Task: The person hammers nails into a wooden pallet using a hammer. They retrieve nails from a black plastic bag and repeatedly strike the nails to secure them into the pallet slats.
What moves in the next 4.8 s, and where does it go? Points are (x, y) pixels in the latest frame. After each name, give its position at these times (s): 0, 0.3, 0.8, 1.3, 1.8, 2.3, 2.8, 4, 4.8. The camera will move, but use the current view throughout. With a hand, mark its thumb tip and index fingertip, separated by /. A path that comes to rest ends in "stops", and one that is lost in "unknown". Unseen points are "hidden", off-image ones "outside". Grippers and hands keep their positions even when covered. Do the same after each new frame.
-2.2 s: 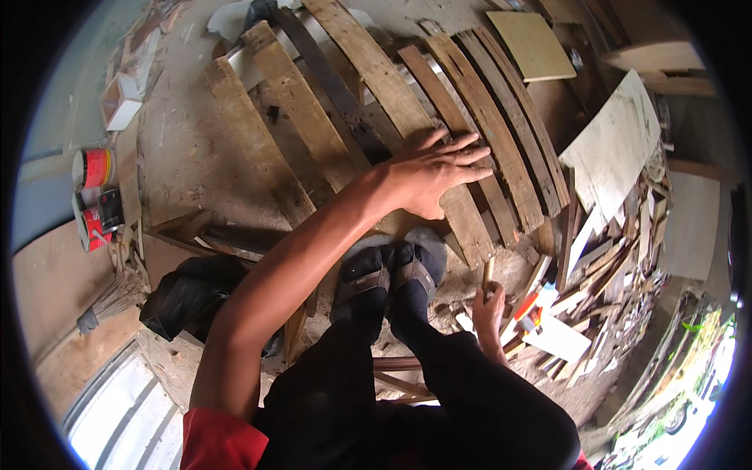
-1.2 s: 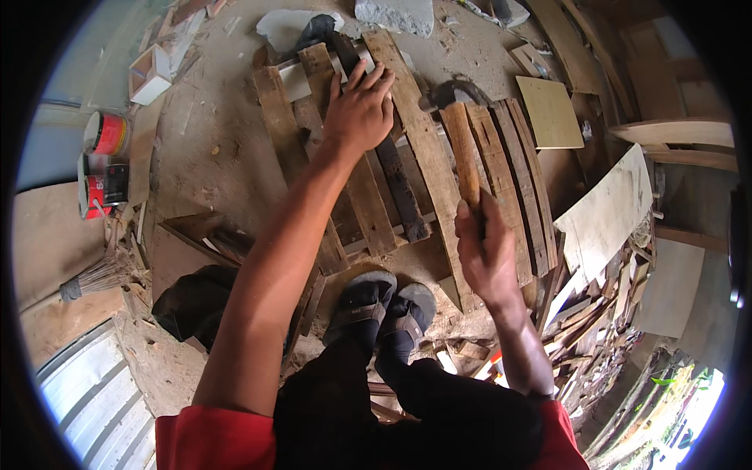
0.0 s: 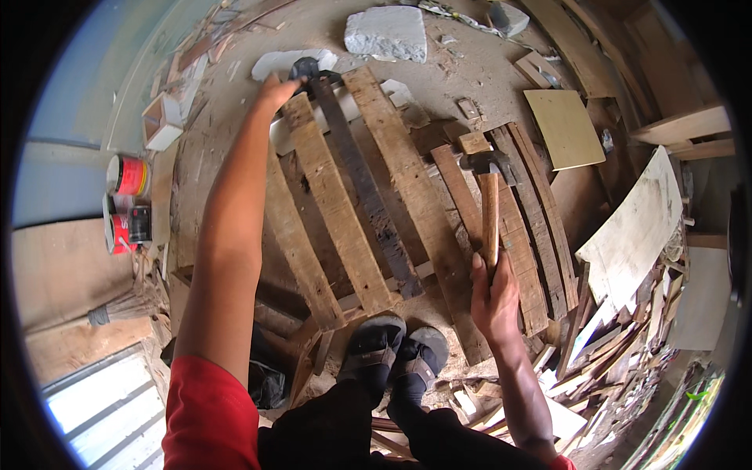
claw hammer with wooden handle: (489, 206) (496, 211) (499, 209) (500, 211) (413, 81) (471, 189) (468, 174) (481, 182) (539, 143)
crumpled dark grey plastic sheet: (305, 70) (277, 69) (258, 89) (253, 84) (271, 78) (260, 98) stops
left hand: (301, 79)/(280, 75) (255, 70)/(246, 78) (223, 67)/(204, 63) (296, 94)/(294, 93) (237, 58)/(228, 58) (399, 115)/(390, 87) (384, 112)/(377, 86) stops
right hand: (480, 263)/(492, 254) (479, 271)/(498, 252) (484, 265)/(489, 259) (485, 267)/(498, 251) (429, 143)/(444, 144) (473, 248)/(477, 255) (481, 248)/(474, 253) (469, 238)/(477, 241) (517, 225)/(495, 234)

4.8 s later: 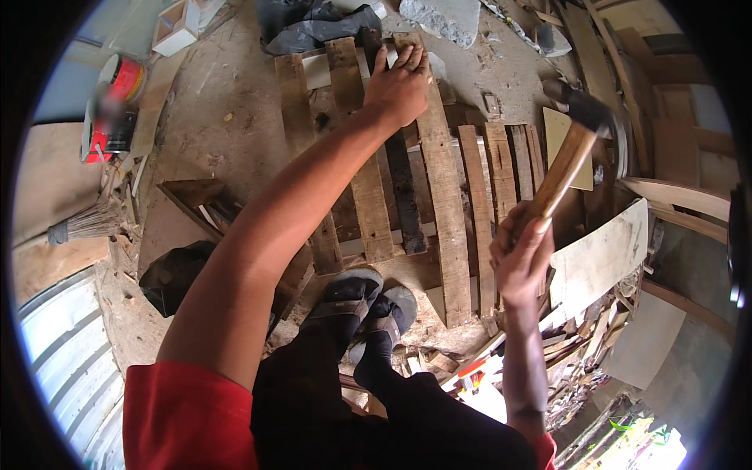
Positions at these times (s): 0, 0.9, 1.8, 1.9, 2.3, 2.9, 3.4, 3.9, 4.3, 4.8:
claw hammer with wooden handle: (565, 161) (526, 186) (494, 161) (492, 166) (487, 157) (532, 159) (516, 163) (540, 154) (528, 156) (574, 156)
left hand: (426, 79)/(423, 54) (433, 80)/(430, 56) (446, 90)/(431, 50) (447, 92)/(432, 51) (440, 89)/(426, 48) (434, 90)/(422, 49) stops
right hand: (531, 216)/(503, 218) (513, 232)/(510, 249) (495, 211)/(494, 213) (491, 211)/(492, 217) (491, 209)/(497, 210) (512, 203)/(518, 209) (506, 209)/(512, 212) (521, 198)/(524, 206) (527, 197)/(535, 198) (542, 195)/(549, 199)

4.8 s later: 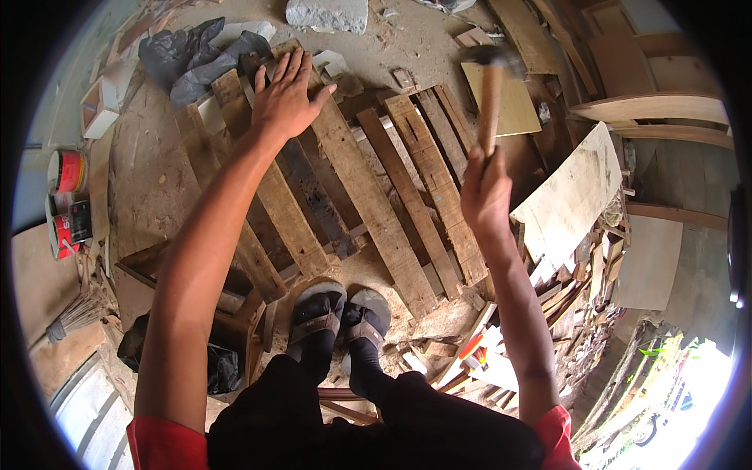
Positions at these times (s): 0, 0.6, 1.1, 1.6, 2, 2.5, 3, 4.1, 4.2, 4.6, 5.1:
claw hammer with wooden handle: (490, 100) (475, 113) (481, 113) (510, 144) (547, 293) (488, 284) (476, 300) (377, 290) (366, 273) (375, 264) (381, 263)
right hand: (468, 153)/(478, 154) (476, 149)/(482, 157) (470, 155)/(474, 159) (499, 194)/(493, 211) (521, 321)/(507, 323) (476, 316)/(475, 320) (453, 336)/(444, 336) (372, 333)/(381, 319) (365, 308)/(378, 299) (377, 297)/(387, 293) (383, 300)/(391, 301)

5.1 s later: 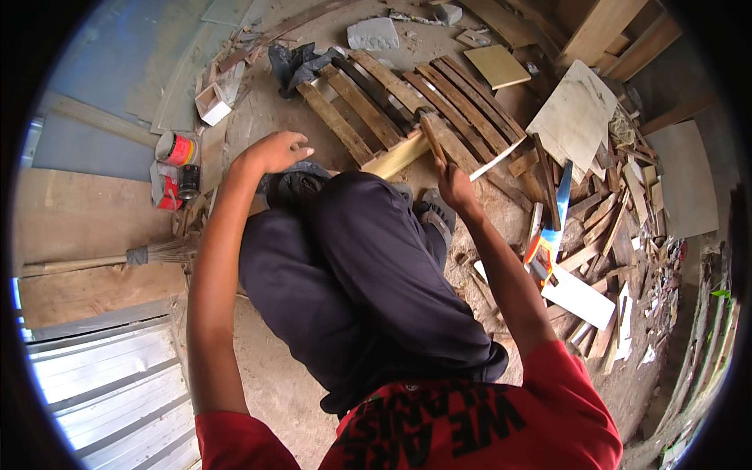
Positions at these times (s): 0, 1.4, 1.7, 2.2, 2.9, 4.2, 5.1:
claw hammer with wooden handle: (431, 137) (436, 193) stops
left hand: (309, 150)/(304, 138) (298, 195)/(296, 184) (301, 189)/(306, 180) (293, 172)/(292, 166) (301, 162)/(291, 167) (305, 156)/(294, 162) (306, 156)/(295, 161)
right hand: (437, 162)/(446, 176) (308, 188)/(304, 179) (324, 201)/(317, 191) (322, 194)/(310, 185) (327, 196)/(314, 196) (325, 196)/(321, 188) (337, 204)/(320, 197)

